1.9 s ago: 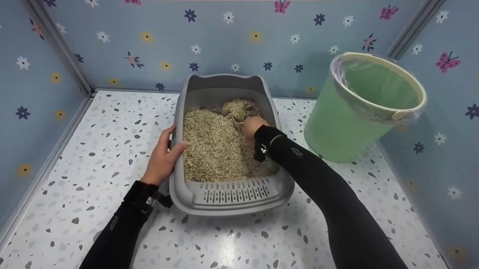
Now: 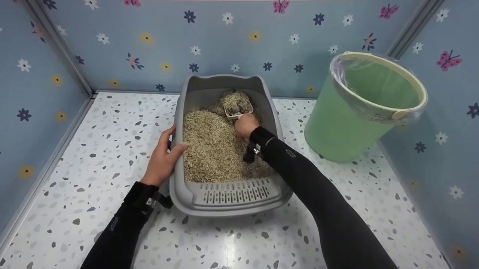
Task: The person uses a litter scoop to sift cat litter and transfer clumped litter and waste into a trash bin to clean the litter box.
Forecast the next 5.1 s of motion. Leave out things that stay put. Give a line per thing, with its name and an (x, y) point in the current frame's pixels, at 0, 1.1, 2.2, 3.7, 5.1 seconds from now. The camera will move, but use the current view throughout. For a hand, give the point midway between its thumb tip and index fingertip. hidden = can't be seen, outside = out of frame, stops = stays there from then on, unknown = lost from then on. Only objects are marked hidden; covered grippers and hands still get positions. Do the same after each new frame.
white slotted litter scoop: hidden (223, 111) (230, 101) (231, 92) (231, 86)
bunch of gray litter clumps: hidden (222, 115) (232, 107) (235, 101) (233, 97)

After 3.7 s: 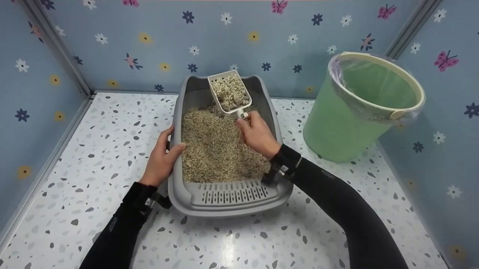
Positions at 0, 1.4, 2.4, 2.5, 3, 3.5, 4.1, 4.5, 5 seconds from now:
white slotted litter scoop: (230, 93) (229, 87) (231, 104) (233, 111) (238, 135) (239, 135) (223, 109) (226, 96) (228, 117)
bunch of gray litter clumps: (234, 101) (232, 98) (234, 111) (235, 116) (240, 135) (240, 135) (226, 116) (231, 107) (232, 123)
right hand: (234, 118) (234, 113) (243, 121) (245, 125) (253, 136) (253, 137) (240, 127) (240, 121) (246, 126)

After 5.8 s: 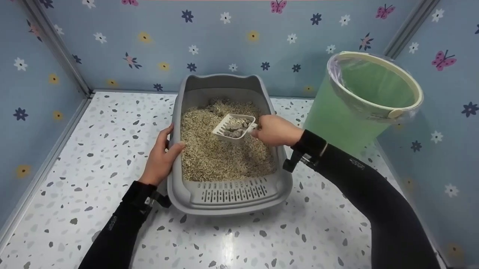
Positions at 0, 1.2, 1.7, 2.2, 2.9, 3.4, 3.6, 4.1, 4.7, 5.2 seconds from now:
white slotted litter scoop: (235, 127) hidden hidden hidden (236, 126) (237, 121) (238, 115) (248, 101) (278, 76) (303, 61)
bunch of gray litter clumps: (237, 129) hidden hidden hidden (237, 129) (237, 122) (239, 117) (248, 102) (277, 78) (302, 64)

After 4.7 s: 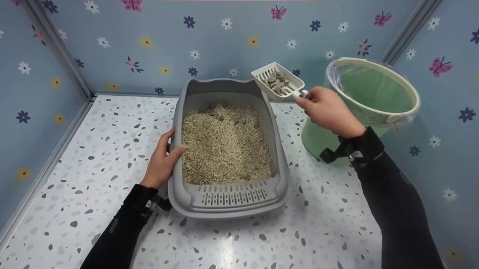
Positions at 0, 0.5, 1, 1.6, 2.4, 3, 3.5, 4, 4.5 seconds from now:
white slotted litter scoop: (278, 81) (303, 67) (324, 61) (358, 64) (368, 74) (362, 77) (360, 66) (284, 87) (251, 121)
bunch of gray litter clumps: (278, 83) (302, 70) (322, 64) (357, 67) (367, 76) hidden hidden hidden hidden
right hand: (294, 101) (315, 90) (334, 86) (363, 86) (377, 96) (382, 94) (375, 84) (305, 98) (262, 108)

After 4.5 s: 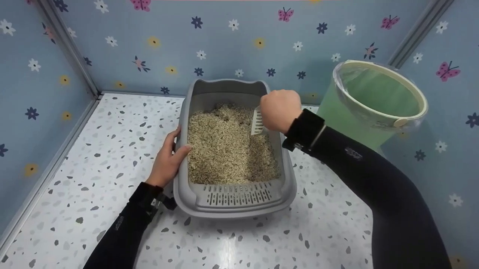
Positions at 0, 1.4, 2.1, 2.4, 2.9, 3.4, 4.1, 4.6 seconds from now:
white slotted litter scoop: (257, 122) (256, 115) (245, 117) (236, 114) (236, 113) (235, 114) (224, 113) (216, 116)
right hand: (269, 110) (259, 96) (249, 103) (247, 101) (247, 99) (246, 100) (236, 101) (225, 108)

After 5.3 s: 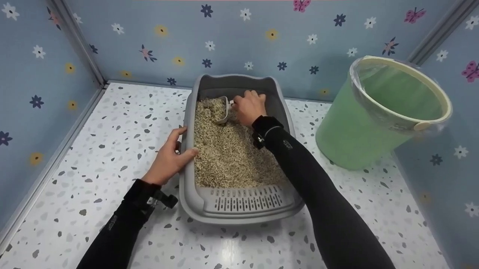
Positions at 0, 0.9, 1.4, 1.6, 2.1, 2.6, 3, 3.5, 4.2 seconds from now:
white slotted litter scoop: (217, 110) (213, 106) (213, 106) (214, 105) (214, 106) (213, 110) (209, 115) (209, 120) (224, 102)
bunch of dark waste clumps: hidden (209, 102) (207, 102) (208, 102) (208, 105) (207, 108) (204, 115) (204, 118) (220, 99)
right hand: (229, 101) (229, 102) (228, 104) (228, 105) (227, 105) (227, 112) (227, 113) (228, 117) (244, 109)

